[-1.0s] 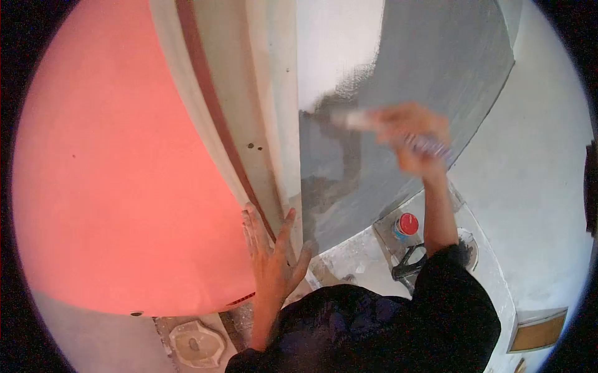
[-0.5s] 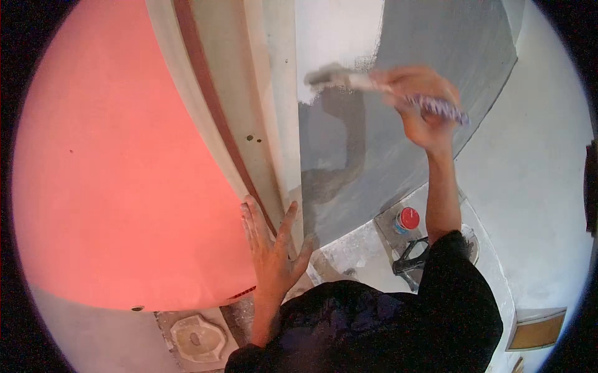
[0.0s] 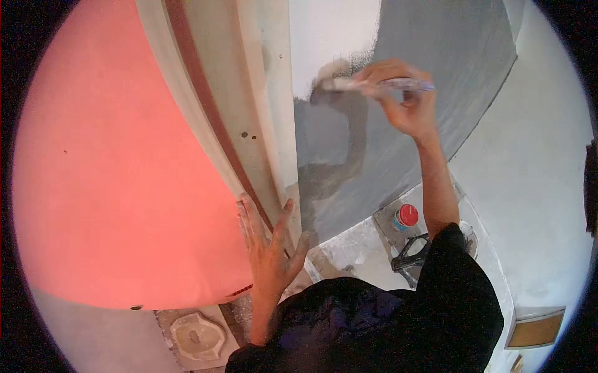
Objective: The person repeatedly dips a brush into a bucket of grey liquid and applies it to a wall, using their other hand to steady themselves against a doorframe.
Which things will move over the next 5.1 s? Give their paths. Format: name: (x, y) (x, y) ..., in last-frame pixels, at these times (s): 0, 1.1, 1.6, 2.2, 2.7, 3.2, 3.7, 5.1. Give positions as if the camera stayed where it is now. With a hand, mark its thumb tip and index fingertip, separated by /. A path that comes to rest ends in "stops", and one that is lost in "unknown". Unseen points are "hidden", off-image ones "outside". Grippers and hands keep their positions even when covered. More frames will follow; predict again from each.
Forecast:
paintbrush with purple patterned handle: (369, 86) (346, 100) (317, 158) (324, 168) (376, 92) (355, 71) (342, 83) (354, 122)
right hand: (376, 94)/(370, 84) (356, 106)/(351, 94) (328, 162)/(318, 153) (334, 171)/(322, 162) (373, 99)/(371, 86) (349, 76)/(347, 66) (328, 91)/(331, 76) (348, 125)/(351, 119)

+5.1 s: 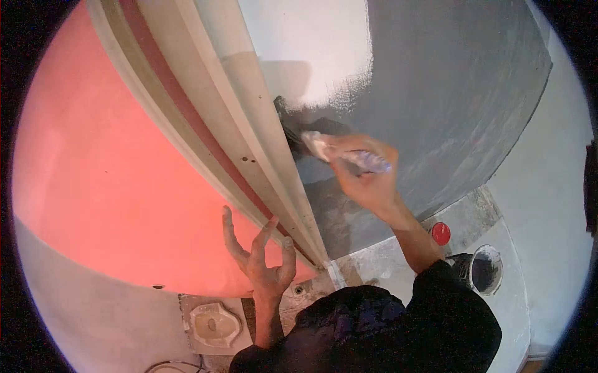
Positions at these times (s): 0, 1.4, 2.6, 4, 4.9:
paintbrush with purple patterned handle: (336, 151) (335, 166) (353, 170) (382, 112) (436, 179)
left hand: (284, 236)/(271, 221) (280, 236)/(266, 220) (293, 238)/(285, 221) (296, 258)/(291, 239) (342, 272)/(344, 257)
right hand: (332, 154)/(331, 149) (337, 175)/(331, 169) (358, 178)/(348, 172) (389, 119)/(380, 111) (436, 184)/(431, 172)

